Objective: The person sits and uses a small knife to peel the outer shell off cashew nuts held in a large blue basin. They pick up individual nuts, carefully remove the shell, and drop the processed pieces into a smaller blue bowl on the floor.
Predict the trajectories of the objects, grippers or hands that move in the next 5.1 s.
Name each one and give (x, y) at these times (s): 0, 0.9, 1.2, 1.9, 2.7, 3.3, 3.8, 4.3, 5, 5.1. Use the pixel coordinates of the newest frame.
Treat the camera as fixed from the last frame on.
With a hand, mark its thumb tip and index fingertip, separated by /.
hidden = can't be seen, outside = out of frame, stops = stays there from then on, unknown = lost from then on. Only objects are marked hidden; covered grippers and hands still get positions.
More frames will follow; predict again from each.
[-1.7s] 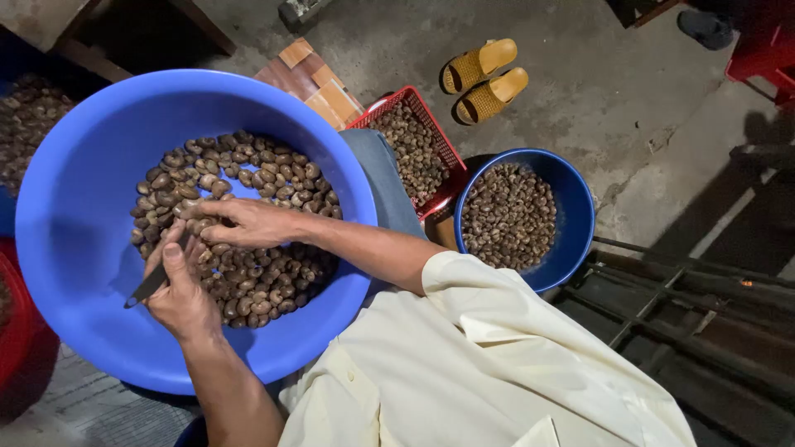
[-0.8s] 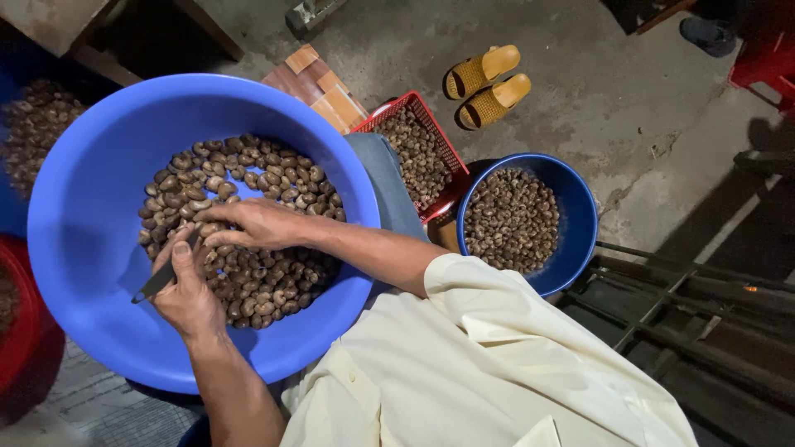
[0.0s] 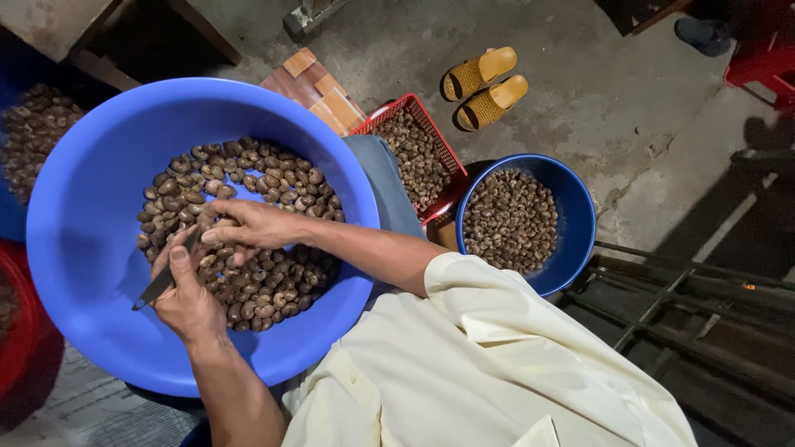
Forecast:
small dark knife: (161, 281) (158, 287) (158, 287) (161, 285) (156, 280) (167, 274) (184, 267) (186, 267) (163, 282) (162, 282)
brown cashew nut: (206, 221) (206, 218) (205, 224) (203, 236) (409, 129) hidden hidden hidden hidden hidden
left hand: (175, 251)/(181, 236) (171, 253)/(178, 238) (172, 251)/(178, 236) (168, 253)/(171, 239) (166, 266)/(165, 242) (178, 258)/(184, 238) (186, 249)/(189, 236) (191, 244)/(193, 232) (173, 250)/(184, 235) (171, 249)/(179, 233)
right hand: (207, 238)/(207, 232) (206, 232)/(197, 216) (210, 235)/(196, 218) (202, 242)/(201, 238) (407, 127)/(407, 131) (478, 180)/(486, 177) (292, 184)/(279, 180) (248, 215)/(248, 212) (197, 245)/(179, 223) (201, 242)/(188, 222)

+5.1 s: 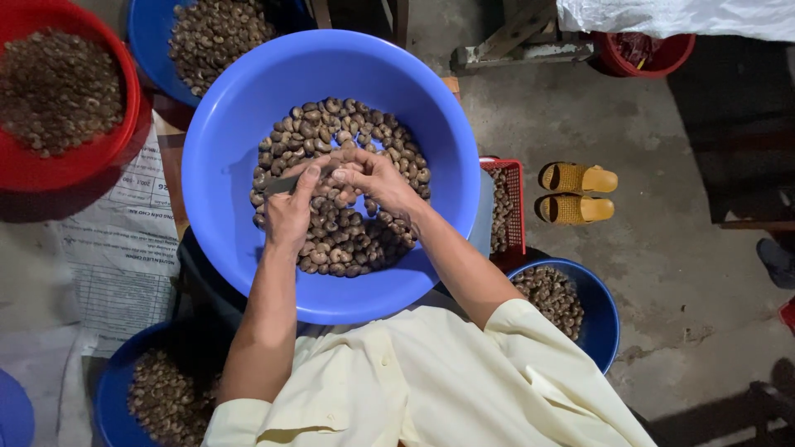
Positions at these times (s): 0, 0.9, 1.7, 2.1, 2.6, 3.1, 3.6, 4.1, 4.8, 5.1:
small dark knife: (287, 185) (296, 184) (288, 184) (292, 184) (287, 183) (290, 185) (293, 188) (286, 187) (300, 186) (305, 184)
right hand: (334, 174)/(329, 153) (334, 183)/(335, 161) (333, 182)/(325, 159) (328, 186)/(329, 164) (329, 184)/(329, 168) (332, 178)/(334, 164) (338, 167)/(337, 162) (345, 163)/(340, 159) (531, 270)/(534, 275) (538, 264)/(543, 270)

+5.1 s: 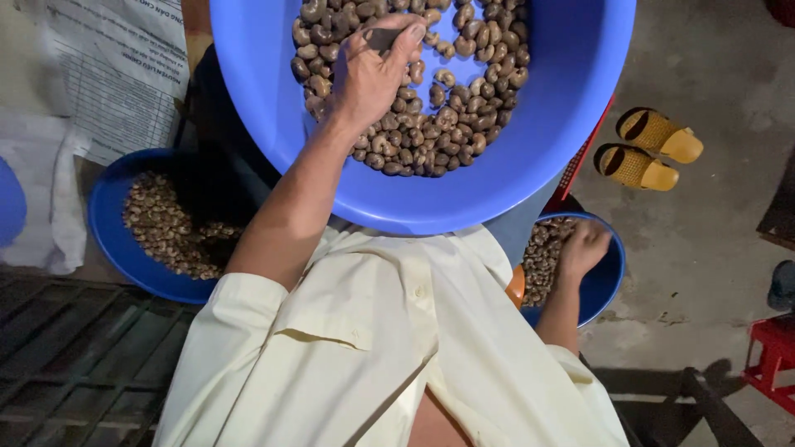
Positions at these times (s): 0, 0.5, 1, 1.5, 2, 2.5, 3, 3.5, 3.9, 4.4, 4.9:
small dark knife: (385, 38) (393, 46) (394, 51) (395, 47) (389, 47) (377, 39) (360, 29) stops
brown cashew nut: hidden hidden hidden hidden hidden (435, 2) (430, 4) (428, 7) (428, 7) (424, 12) (421, 16)
left hand: (414, 35)/(422, 24) (417, 45)/(419, 23) (418, 42)/(418, 25) (417, 40)/(421, 26) (417, 38)/(416, 27) (416, 12)/outside (404, 7)/outside (408, 5)/outside (408, 8)/outside (407, 5)/outside (412, 4)/outside
right hand: (587, 223)/(587, 231) (420, 160)/(416, 122) (451, 82)/(445, 49) (414, 99)/(399, 80) (404, 105)/(408, 70) (431, 16)/(420, 2) (427, 26)/outside (427, 24)/outside (427, 26)/outside (427, 30)/outside (427, 33)/(432, 4)

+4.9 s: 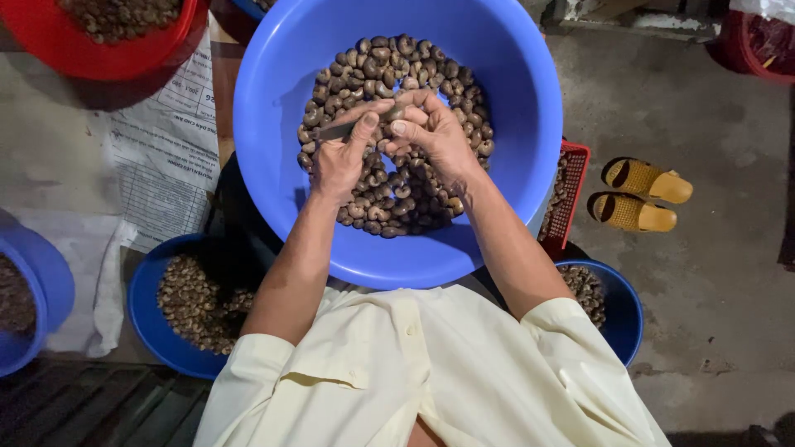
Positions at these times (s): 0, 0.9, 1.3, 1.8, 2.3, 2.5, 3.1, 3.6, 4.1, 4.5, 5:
small dark knife: (339, 130) (346, 130) (346, 131) (344, 131) (336, 129) (335, 129) (345, 128) (356, 135) (361, 133) (366, 134) (372, 135)
brown cashew nut: (391, 114) (397, 115) (394, 110) (393, 115) (395, 114) (394, 115) (402, 112) (605, 210) hidden hidden hidden
left hand: (376, 110)/(391, 100) (381, 111)/(391, 102) (376, 113)/(383, 102) (381, 114)/(391, 105) (375, 111)/(387, 101) (368, 109)/(380, 98) (375, 116)/(388, 106) (380, 125)/(390, 112) (383, 127)/(389, 115) stops
right hand: (397, 126)/(399, 104) (394, 119)/(400, 109) (403, 113)/(389, 105) (394, 126)/(392, 101) (395, 126)/(395, 101) (393, 128)/(393, 100) (399, 124)/(402, 110) (600, 204)/(604, 217) (555, 292)/(569, 294) (529, 166)/(537, 154) (426, 164)/(426, 162)

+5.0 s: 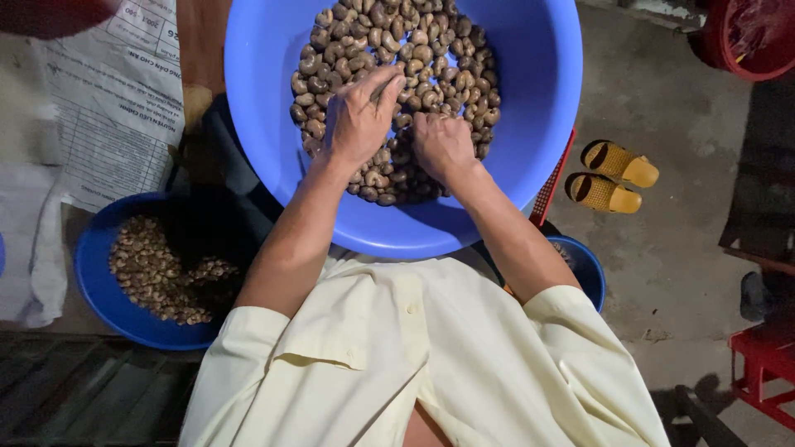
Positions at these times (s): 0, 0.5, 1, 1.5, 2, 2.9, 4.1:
small dark knife: (379, 91) (363, 83) (360, 85) (368, 90) (367, 88) stops
left hand: (400, 81)/(401, 67) (396, 79)/(402, 65) (397, 73)/(413, 65) (405, 86)/(419, 74) (404, 82)/(416, 68) (403, 82)/(413, 67) (396, 75)/(401, 72)
right hand: (424, 130)/(423, 129) (419, 97)/(417, 92) (417, 92)/(419, 66) (408, 94)/(424, 82) (406, 97)/(428, 88) (421, 88)/(410, 85) (555, 242)/(552, 249)

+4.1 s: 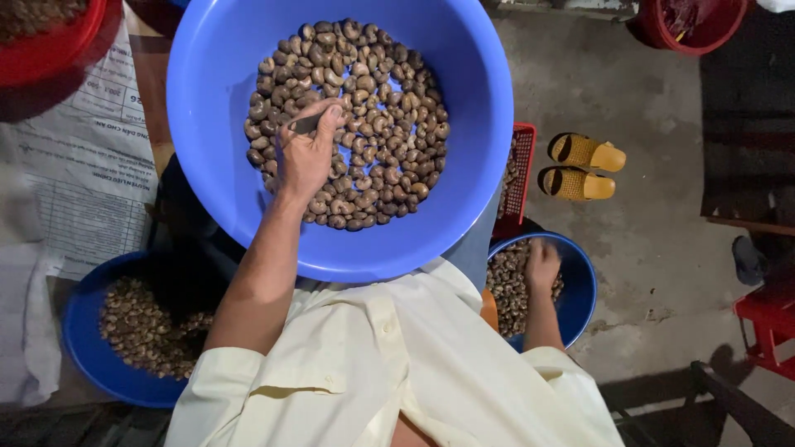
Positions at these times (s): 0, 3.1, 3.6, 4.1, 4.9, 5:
small dark knife: (308, 123) (335, 132) (336, 133) (336, 130) (329, 117) (329, 118)
left hand: (338, 107)/(344, 103) (354, 119)/(357, 112) (353, 119)/(356, 115) (355, 121)/(353, 107) (345, 108)/(344, 100) (345, 109)/(344, 101)

